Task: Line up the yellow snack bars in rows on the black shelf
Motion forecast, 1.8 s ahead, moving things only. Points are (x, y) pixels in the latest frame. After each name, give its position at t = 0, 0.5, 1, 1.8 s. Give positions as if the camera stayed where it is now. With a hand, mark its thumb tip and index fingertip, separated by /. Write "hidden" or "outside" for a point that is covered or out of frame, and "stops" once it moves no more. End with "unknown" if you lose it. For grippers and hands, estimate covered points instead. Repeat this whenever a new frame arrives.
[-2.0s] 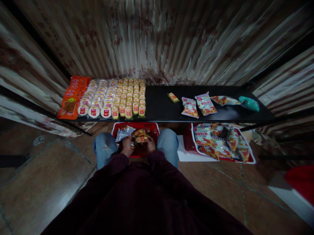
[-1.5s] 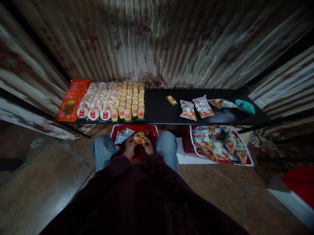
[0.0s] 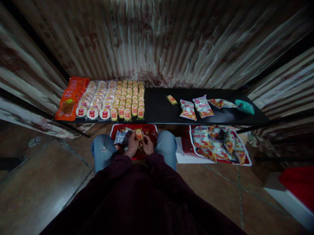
yellow snack bar: (139, 135) (140, 130) (141, 123) (143, 113)
left hand: (138, 139)/(137, 131) (138, 136)/(138, 128) (139, 129)/(140, 122) (142, 121)/(142, 113)
right hand: (142, 140)/(142, 136) (142, 135)/(143, 132) (143, 128)/(143, 126) (146, 118)/(146, 117)

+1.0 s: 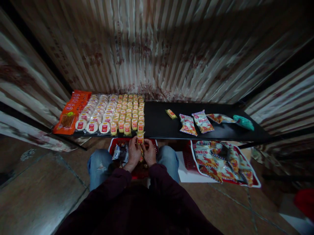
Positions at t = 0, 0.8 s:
yellow snack bar: (140, 138) (143, 128)
left hand: (138, 145)/(139, 137) (141, 136)/(141, 128)
right hand: (142, 143)/(143, 141) (145, 134)/(146, 132)

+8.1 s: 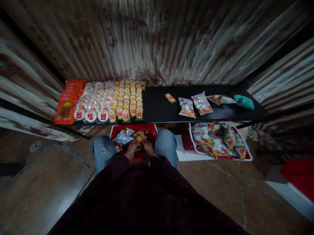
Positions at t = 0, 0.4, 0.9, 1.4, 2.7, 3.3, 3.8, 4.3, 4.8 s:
yellow snack bar: (140, 140) (140, 141) (139, 140) (138, 140) (139, 142) (139, 139) (142, 138) (146, 134) (150, 126)
left hand: (140, 144)/(140, 140) (140, 144)/(139, 139) (141, 142)/(139, 139) (139, 142)/(138, 141) (138, 142)/(140, 141) (137, 140)/(138, 137) (140, 143)/(141, 138) (143, 141)/(144, 137) (149, 132)/(148, 127)
right hand: (142, 142)/(140, 141) (144, 141)/(142, 139) (143, 143)/(142, 139) (144, 142)/(142, 138) (143, 143)/(141, 141) (141, 143)/(140, 140) (141, 143)/(142, 140) (146, 141)/(147, 135) (151, 131)/(151, 125)

